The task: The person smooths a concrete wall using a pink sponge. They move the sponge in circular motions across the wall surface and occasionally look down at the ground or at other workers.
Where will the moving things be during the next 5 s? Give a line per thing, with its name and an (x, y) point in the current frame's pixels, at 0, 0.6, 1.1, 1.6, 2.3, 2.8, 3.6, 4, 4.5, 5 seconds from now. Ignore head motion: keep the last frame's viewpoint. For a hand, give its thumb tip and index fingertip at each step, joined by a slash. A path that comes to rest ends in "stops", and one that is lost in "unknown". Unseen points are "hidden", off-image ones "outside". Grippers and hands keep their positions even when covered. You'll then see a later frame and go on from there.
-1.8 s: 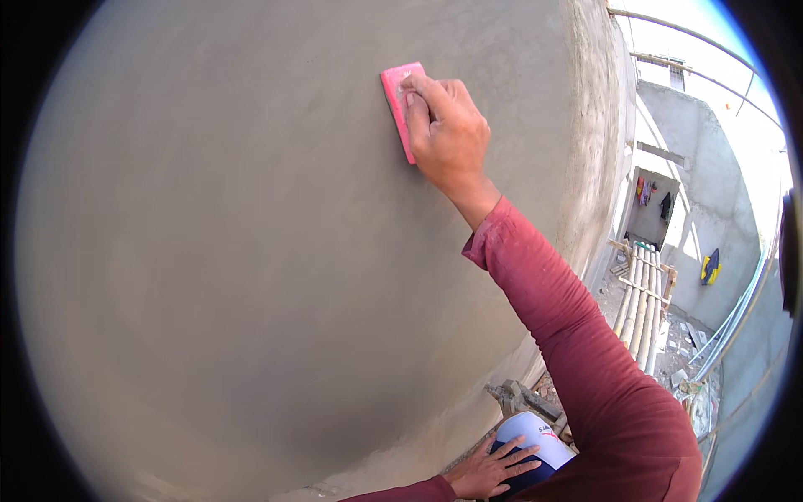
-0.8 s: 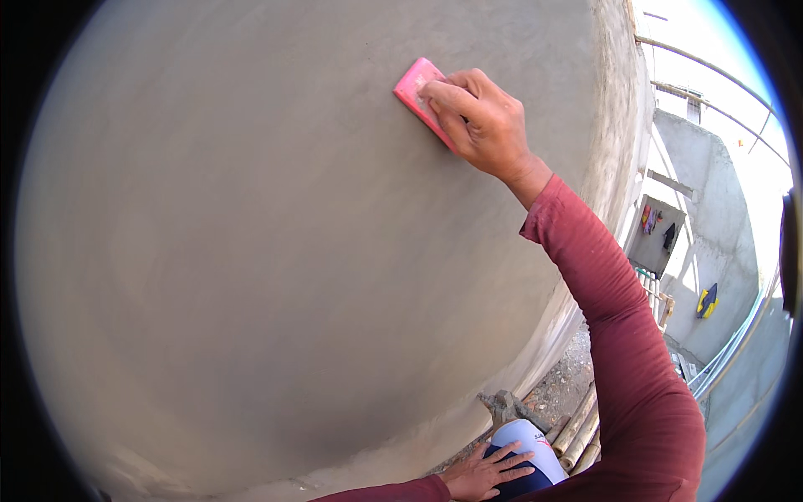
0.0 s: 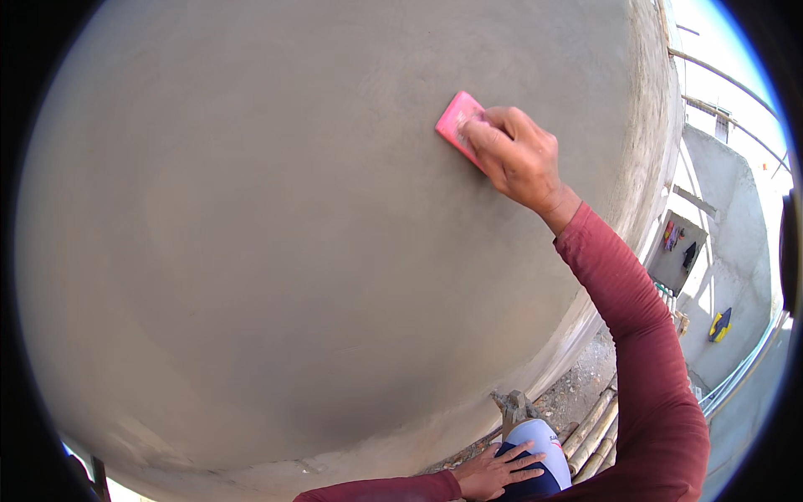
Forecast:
pink sponge float: (472, 132) (388, 172) (278, 90) (267, 123) (338, 132) (280, 235) (310, 107) (381, 55) (271, 13) (296, 86)
left hand: (505, 489)/(545, 466) (511, 501)/(542, 474) (512, 494)/(543, 473) (512, 498)/(543, 470) (490, 488)/(530, 468) (493, 490)/(536, 470) outside/(535, 469) (515, 500)/(543, 476) (516, 492)/(542, 468) outside/(543, 470)
right hand: (478, 131)/(467, 128) (403, 172)/(386, 177) (292, 91)/(276, 96) (280, 117)/(277, 129) (354, 129)/(333, 134) (301, 243)/(276, 244) (326, 91)/(305, 90) (373, 48)/(361, 47) outside (308, 72)/(295, 76)

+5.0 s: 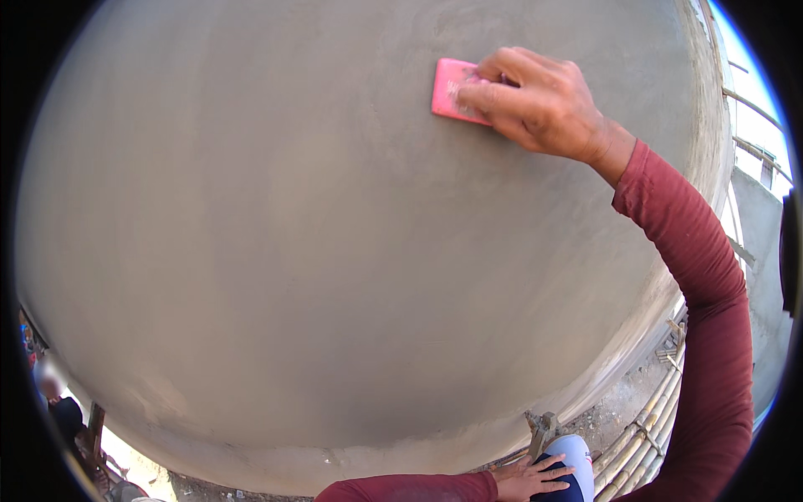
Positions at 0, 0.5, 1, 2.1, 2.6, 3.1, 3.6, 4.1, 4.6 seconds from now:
pink sponge float: (472, 94) (360, 126) (403, 192) (420, 161) (377, 145) (505, 110) (508, 351) (464, 363) (434, 326)
left hand: outside/(571, 489) outside/(564, 488) (516, 498)/(559, 484) outside/(530, 487) outside/(528, 487) outside/(517, 496) (519, 401)/(525, 387) (452, 358)/(459, 318) (437, 349)/(399, 314)
right hand: (483, 85)/(475, 86) (376, 133)/(362, 136) (418, 182)/(410, 190) (432, 162)/(413, 167) (391, 134)/(371, 136) (504, 110)/(490, 102) (515, 344)/(500, 331) (467, 334)/(446, 338) (541, 295)/(522, 299)

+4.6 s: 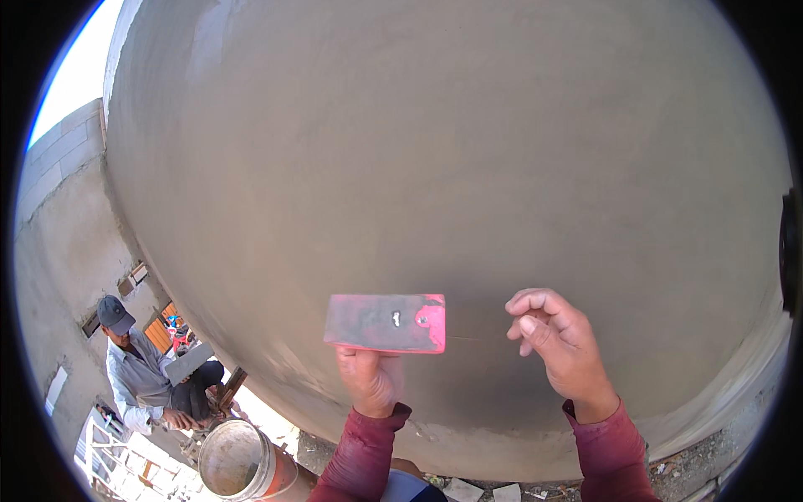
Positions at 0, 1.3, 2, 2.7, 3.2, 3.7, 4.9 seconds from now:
pink sponge float: (386, 324) (371, 65) (403, 41) (350, 29) (406, 84) (525, 8) outside
left hand: (367, 341)/(363, 310) (369, 51)/(360, 33) (403, 28)/(404, 13) (361, 18)/(355, 3) (403, 67)/(399, 48) outside outside
right hand: (529, 314)/(513, 315) (753, 287)/(745, 265) (746, 288)/(740, 273) (727, 292)/(722, 282) (730, 301)/(724, 291) (739, 300)/(734, 289) (728, 286)/(719, 282)

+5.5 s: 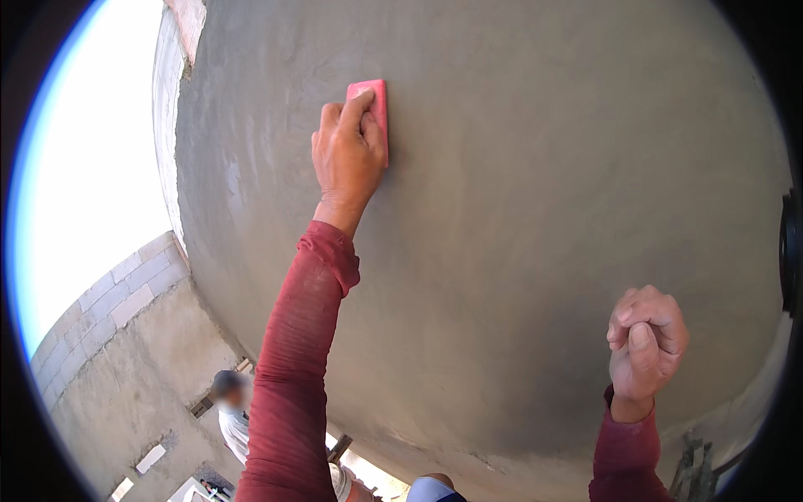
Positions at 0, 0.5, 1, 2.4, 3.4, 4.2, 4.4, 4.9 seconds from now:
pink sponge float: (369, 123) (298, 83) (254, 200) (243, 214) (423, 294) (361, 213) (421, 237) (386, 188)
left hand: (358, 109)/(360, 91) (291, 76)/(292, 60) (248, 184)/(245, 172) (238, 208)/(236, 199) (404, 290)/(418, 278) (364, 223)/(373, 203) (413, 249)/(429, 229) (383, 193)/(395, 175)
right hand: (634, 321)/(621, 319) (642, 337)/(628, 331) (601, 387)/(586, 373) (616, 362)/(602, 348) (613, 407)/(600, 382) (648, 437)/(625, 405) (647, 461)/(626, 424) (698, 456)/(681, 425)

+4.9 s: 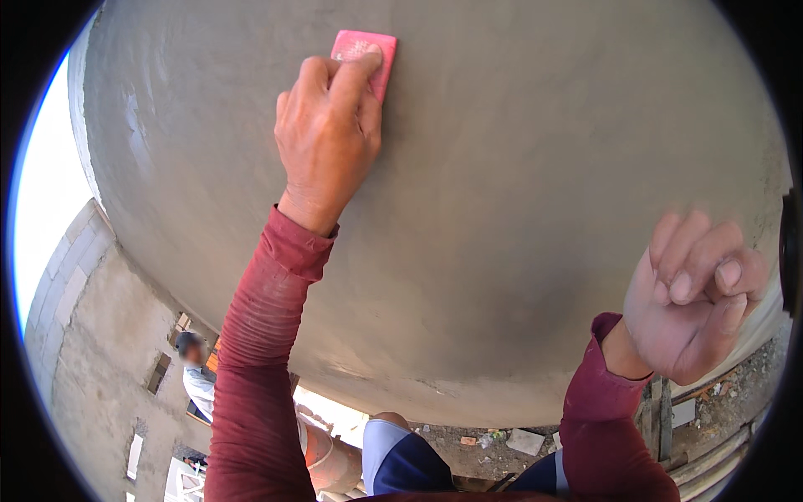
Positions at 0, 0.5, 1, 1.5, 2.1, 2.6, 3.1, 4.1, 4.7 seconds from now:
pink sponge float: (360, 75) (335, 41) (363, 315) (351, 355) (417, 378) (520, 248) (646, 158) (582, 247) (618, 170)
left hand: (355, 81)/(373, 61) (331, 44)/(343, 22) (354, 311)/(361, 276) (312, 338)/(324, 322) (398, 361)/(405, 359) (461, 483)/(488, 484) (472, 495)/(500, 494) (475, 497)/(505, 500) (475, 498)/outside
right hand: (732, 312)/(725, 271) (706, 257)/(685, 219) (422, 291)/(413, 300) (365, 347)/(350, 344) (424, 378)/(425, 365) (527, 253)/(530, 228) (654, 172)/(662, 136) (587, 246)/(600, 216) (627, 168)/(628, 129)

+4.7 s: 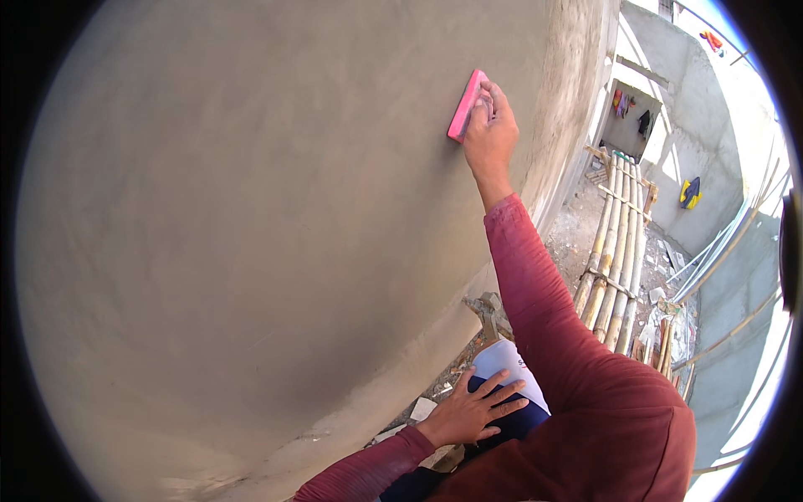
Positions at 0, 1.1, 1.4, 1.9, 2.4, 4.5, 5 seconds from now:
pink sponge float: (470, 107) (401, 114) (319, 210) (398, 132) (346, 175) hidden (506, 183)
left hand: (499, 432)/(526, 400) (496, 429)/(520, 398) (491, 431)/(518, 397) (495, 433)/(525, 401) (492, 430)/(521, 400) (527, 422)/(541, 403) (507, 430)/(522, 405)
right hand: (479, 103)/(479, 82) (413, 113)/(406, 87) (356, 169)/(344, 143) (404, 128)/(398, 99) (363, 161)/(345, 138) unknown

